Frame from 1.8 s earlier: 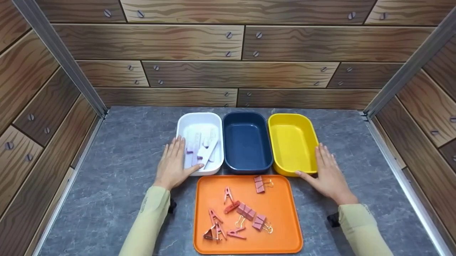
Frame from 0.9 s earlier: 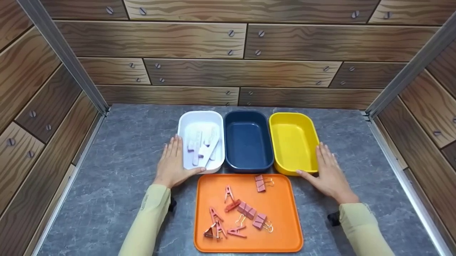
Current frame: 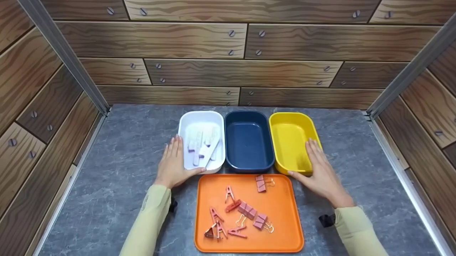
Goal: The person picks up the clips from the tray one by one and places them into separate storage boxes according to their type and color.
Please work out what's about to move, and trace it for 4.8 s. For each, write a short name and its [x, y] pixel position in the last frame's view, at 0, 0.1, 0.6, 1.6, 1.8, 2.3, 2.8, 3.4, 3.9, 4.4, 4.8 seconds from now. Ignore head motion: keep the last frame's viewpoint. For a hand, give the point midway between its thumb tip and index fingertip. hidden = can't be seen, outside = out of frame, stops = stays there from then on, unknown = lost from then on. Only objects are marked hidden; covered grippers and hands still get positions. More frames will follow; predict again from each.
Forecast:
pink binder clip: [261, 183] [261, 183] [261, 183] [261, 183] [261, 183] [257, 190] [257, 191] [257, 191] [256, 191] [254, 189] [256, 179]
right hand: [303, 159] [298, 161] [282, 175] [272, 186] [269, 185] [263, 190] [263, 191] [263, 192] [262, 193] [261, 191] [262, 181]

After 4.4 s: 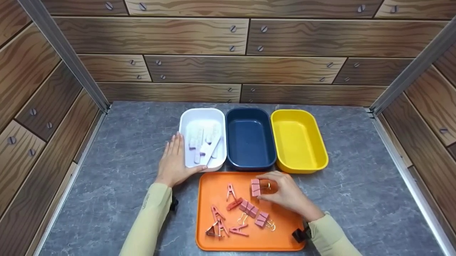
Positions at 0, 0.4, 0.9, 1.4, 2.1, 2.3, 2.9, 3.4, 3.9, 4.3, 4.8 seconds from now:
pink binder clip: [256, 187] [258, 177] [257, 165] [255, 157] [245, 144] [243, 139] [241, 145] stops
right hand: [262, 189] [264, 180] [264, 168] [262, 160] [252, 146] [251, 141] [253, 136] [256, 141] [257, 147] [261, 157] [264, 168]

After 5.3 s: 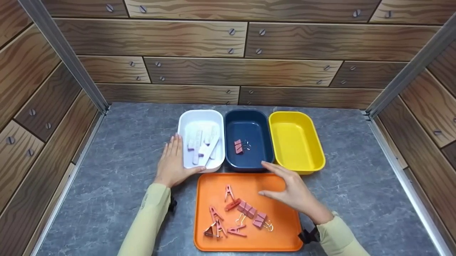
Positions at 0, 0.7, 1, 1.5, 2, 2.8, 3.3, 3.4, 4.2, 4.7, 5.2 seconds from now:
pink binder clip: [260, 220] [260, 220] [260, 220] [260, 219] [260, 215] [263, 211] [262, 210] [262, 210] [261, 203] [262, 199] [262, 199]
right hand: [265, 179] [266, 193] [265, 200] [264, 214] [265, 213] [267, 211] [267, 210] [267, 211] [268, 204] [267, 200] [268, 200]

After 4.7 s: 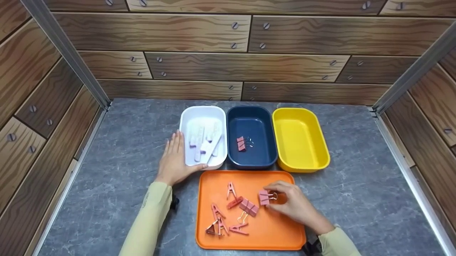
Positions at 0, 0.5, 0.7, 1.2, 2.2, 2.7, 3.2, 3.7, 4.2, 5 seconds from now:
pink binder clip: [264, 197] [265, 197] [265, 197] [263, 192] [271, 177] [272, 167] [269, 161] [265, 154] [260, 148] [254, 154]
right hand: [270, 198] [271, 198] [271, 198] [269, 193] [277, 179] [278, 170] [276, 164] [271, 157] [267, 151] [266, 145]

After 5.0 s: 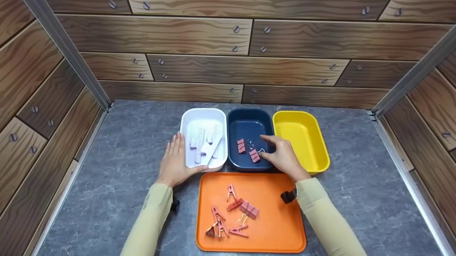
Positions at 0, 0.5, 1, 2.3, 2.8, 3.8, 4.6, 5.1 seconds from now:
right hand: [266, 147] [267, 147] [268, 150] [265, 172] [264, 180] [258, 204] [249, 210] [250, 209]

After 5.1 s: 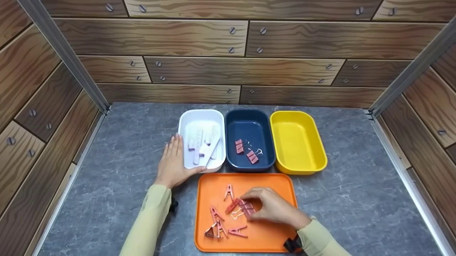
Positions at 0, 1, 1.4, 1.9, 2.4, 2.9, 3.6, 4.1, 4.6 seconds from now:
pink binder clip: [247, 208] [250, 202] [253, 197] [258, 184] [264, 170] [267, 157] [260, 129] [245, 137] [245, 137]
right hand: [248, 209] [252, 202] [255, 196] [261, 184] [267, 171] [272, 156] [265, 131] [265, 121] [258, 133]

